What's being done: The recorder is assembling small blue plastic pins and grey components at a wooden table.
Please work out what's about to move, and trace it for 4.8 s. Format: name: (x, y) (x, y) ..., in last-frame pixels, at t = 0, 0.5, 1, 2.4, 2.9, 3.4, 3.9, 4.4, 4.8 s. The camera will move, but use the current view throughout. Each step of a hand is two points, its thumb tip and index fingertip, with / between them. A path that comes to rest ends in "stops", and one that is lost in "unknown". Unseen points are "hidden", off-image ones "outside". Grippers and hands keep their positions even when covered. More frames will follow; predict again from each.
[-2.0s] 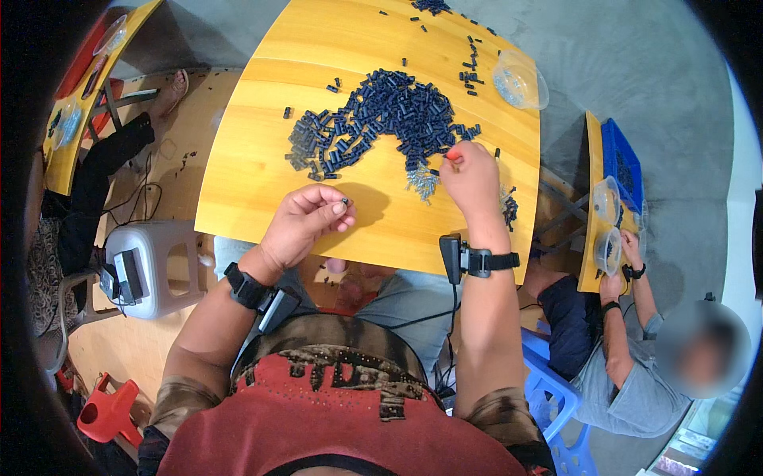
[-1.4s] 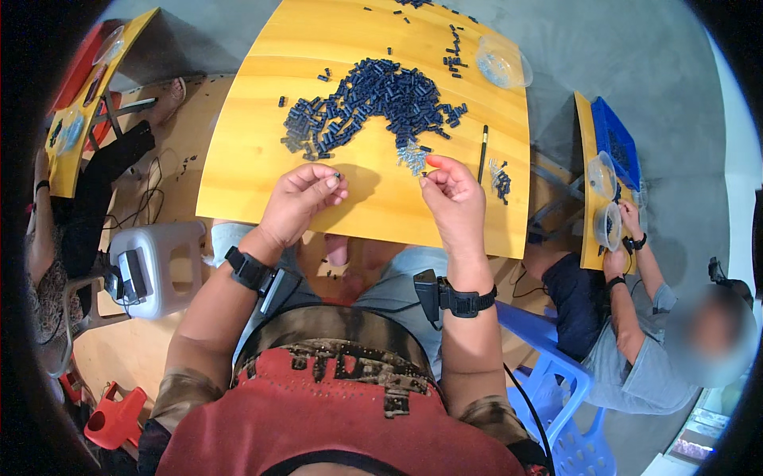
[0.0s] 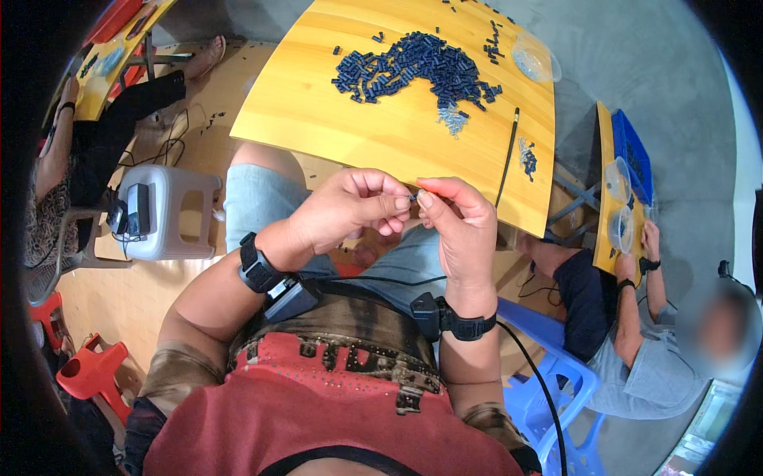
small dark blue plastic shell: (411, 199) (415, 202) (415, 209) (418, 190) (424, 185) (427, 183) (424, 181) (419, 180) (411, 182)
small dark blue plastic mating piece: (417, 193) (422, 194) (422, 200) (424, 186) (431, 181) (433, 177) (426, 177) (421, 176) (412, 180)
left hand: (398, 204)/(403, 205) (402, 203)/(409, 208) (402, 209)/(405, 215) (409, 188)/(408, 197) (414, 184)/(415, 192) (414, 181)/(418, 187) (413, 175)/(417, 184) (408, 178)/(414, 188) (406, 179)/(412, 187)
right hand: (421, 200)/(422, 187) (425, 202)/(425, 187) (427, 208)/(428, 195) (433, 192)/(431, 179) (442, 187)/(442, 174) (442, 184)/(440, 172) (435, 185)/(431, 172) (409, 201)/(422, 170) (408, 197)/(412, 169)

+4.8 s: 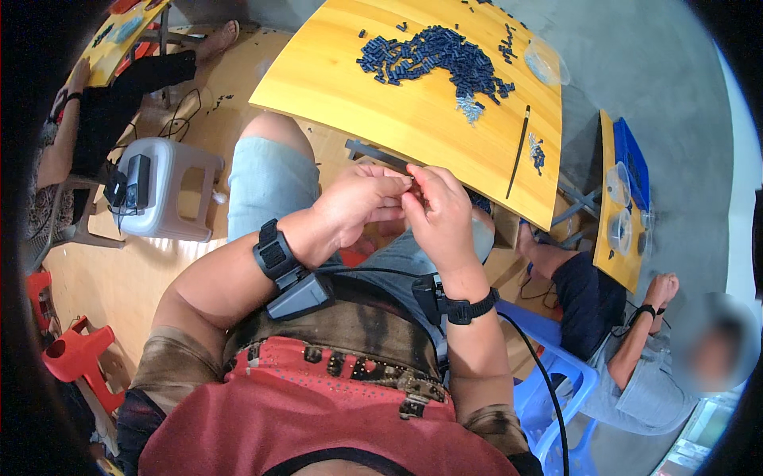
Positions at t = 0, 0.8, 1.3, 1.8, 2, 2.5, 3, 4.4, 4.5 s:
small dark blue plastic shell: (411, 182) (402, 168) (404, 184) (397, 199) (399, 194) (439, 219) hidden hidden hidden
small dark blue plastic mating piece: (412, 180) (404, 165) (407, 182) (422, 196) (427, 202) (442, 217) hidden hidden hidden
left hand: (406, 179)/(412, 187) (398, 166)/(403, 173) (398, 184)/(408, 194) (390, 196)/(399, 203) (395, 192)/(404, 197) (382, 191)/(394, 204) (287, 151)/(299, 152) (334, 147)/(346, 154) (336, 146)/(348, 152)
right hand: (408, 197)/(413, 169) (402, 182)/(415, 179) (404, 199)/(417, 198) (397, 211)/(407, 211) (399, 206)/(409, 202) (427, 230)/(442, 219) (521, 251)/(527, 252) (509, 219)/(512, 212) (508, 208)/(510, 202)

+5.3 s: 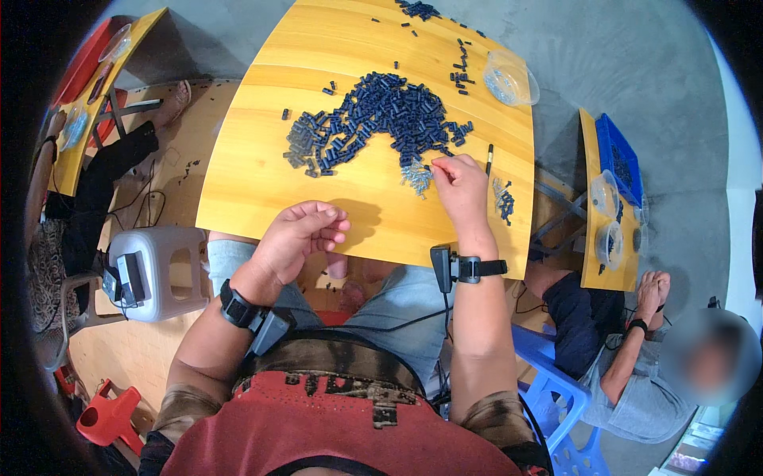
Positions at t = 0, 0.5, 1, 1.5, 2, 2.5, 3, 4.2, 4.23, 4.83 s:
small dark blue plastic shell: (430, 165) (434, 165) (386, 210) (373, 225) (374, 239) (377, 239) (381, 245) (375, 240) (376, 240) (375, 227)
left hand: (329, 212)/(338, 218) (327, 207)/(337, 214) (368, 216)/(372, 210) (363, 225)/(370, 226) (364, 232)/(375, 240) (369, 242)/(376, 241) (373, 245)/(375, 242) (368, 240)/(372, 246) (369, 240)/(372, 247) (366, 228)/(371, 232)
right hand: (435, 171)/(436, 166) (437, 173)/(440, 169) (389, 224)/(396, 215) (375, 244)/(381, 233) (377, 254)/(381, 236) (380, 254)/(383, 237) (380, 256)/(382, 240) (373, 259)/(382, 240) (373, 258)/(382, 239) (395, 242)/(404, 225)

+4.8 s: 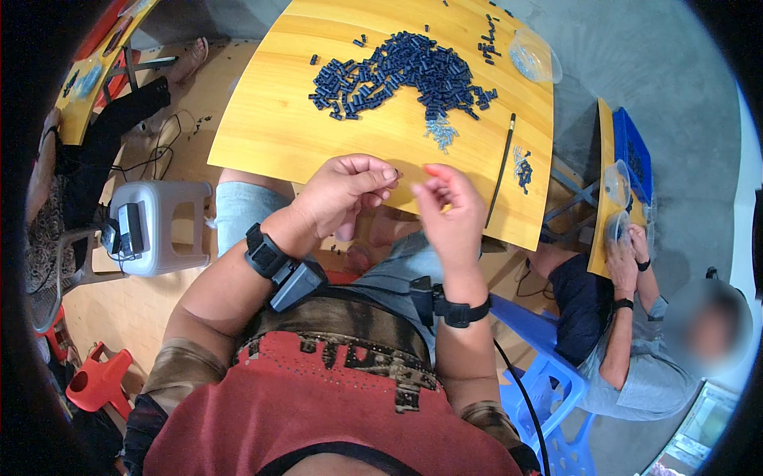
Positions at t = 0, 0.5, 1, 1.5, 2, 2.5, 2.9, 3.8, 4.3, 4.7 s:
small dark blue plastic shell: (397, 174) (382, 155) (386, 161) (387, 163) (387, 164) (390, 178) (399, 194) (398, 196) (399, 183) (402, 189)
tiny grey metal component: hidden (445, 151) (450, 161) (447, 157) (448, 158) (410, 176) (402, 191) (399, 192) (399, 181) hidden
left hand: (388, 172)/(392, 179) (371, 155)/(380, 161) (375, 162)/(381, 167) (377, 164)/(384, 169) (378, 166)/(385, 170) (382, 184)/(387, 182) (389, 200)/(397, 198) (390, 202)/(395, 201) (389, 182)/(394, 190) (392, 184)/(401, 192)
right hand: (416, 191)/(426, 175) (448, 161)/(451, 158) (452, 171)/(455, 167) (449, 164)/(452, 162) (446, 164)/(448, 159) (412, 179)/(410, 174) (406, 193)/(404, 186) (401, 197)/(403, 192) (393, 203)/(405, 177) (395, 204)/(406, 183)

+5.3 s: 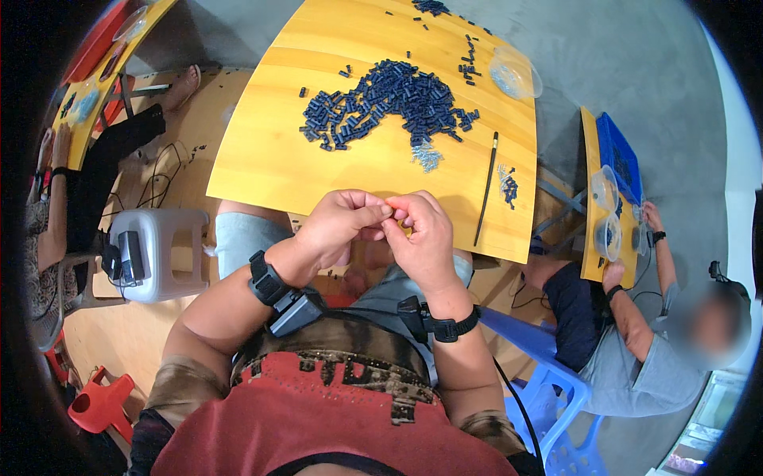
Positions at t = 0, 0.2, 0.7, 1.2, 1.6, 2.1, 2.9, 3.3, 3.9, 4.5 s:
small dark blue plastic shell: (392, 211) (396, 194) (380, 165) (380, 166) (382, 165) (382, 166) (390, 219) (392, 204) (387, 200) (392, 214)
tiny grey metal component: hidden hidden (380, 164) (380, 165) (382, 163) (382, 165) (391, 218) (392, 203) (387, 199) (392, 213)
small dark blue plastic mating piece: hidden hidden hidden (432, 126) (439, 124) (436, 181) (413, 214) (398, 215) (392, 208) (408, 207)
left hand: (384, 210)/(391, 216) (389, 192)/(393, 198) (370, 167)/(375, 165) (371, 169)/(377, 167) (373, 169)/(379, 166) (372, 168)/(379, 168) (383, 224)/(386, 226) (387, 213)/(390, 211) (383, 207)/(382, 202) (380, 216)/(385, 217)
right hand: (388, 222)/(392, 207) (396, 209)/(402, 193) (456, 154)/(458, 150) (431, 133)/(431, 125) (441, 132)/(441, 128) (430, 186)/(434, 183) (408, 224)/(407, 213) (400, 224)/(401, 217) (392, 218)/(390, 205) (412, 215)/(414, 204)

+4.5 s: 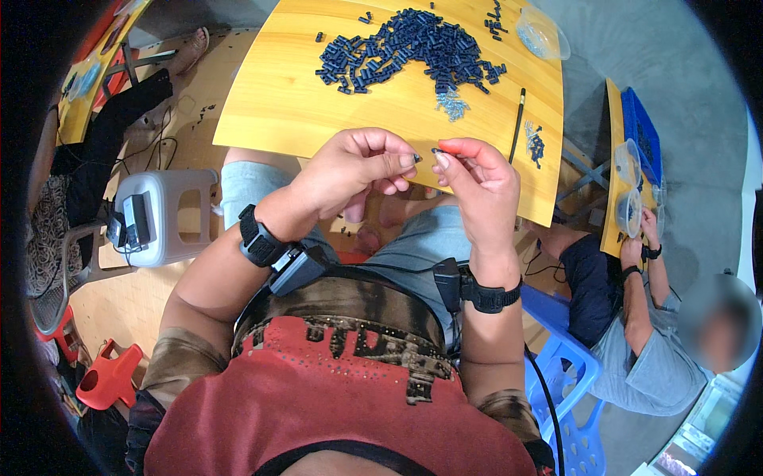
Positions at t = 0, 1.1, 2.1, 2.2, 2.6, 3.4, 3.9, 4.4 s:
small dark blue plastic shell: (417, 158) (417, 177) (419, 170) (418, 169) (412, 152) (408, 155) (411, 170) (403, 182)
small dark blue plastic mating piece: (435, 151) (423, 179) (425, 168) (424, 168) (415, 149) (411, 150) (412, 166) (404, 178)
left hand: (404, 160)/(409, 162) (404, 176)/(408, 180) (406, 177)/(404, 181) (406, 176)/(403, 178) (401, 155)/(402, 161) (398, 154)/(403, 164) (405, 165)/(407, 177) (397, 182)/(403, 191)
right hand: (440, 160)/(442, 149) (430, 184)/(431, 175) (433, 173)/(428, 164) (430, 172)/(425, 162) (419, 160)/(416, 139) (404, 172)/(418, 145) (406, 183)/(416, 170) (401, 195)/(415, 179)

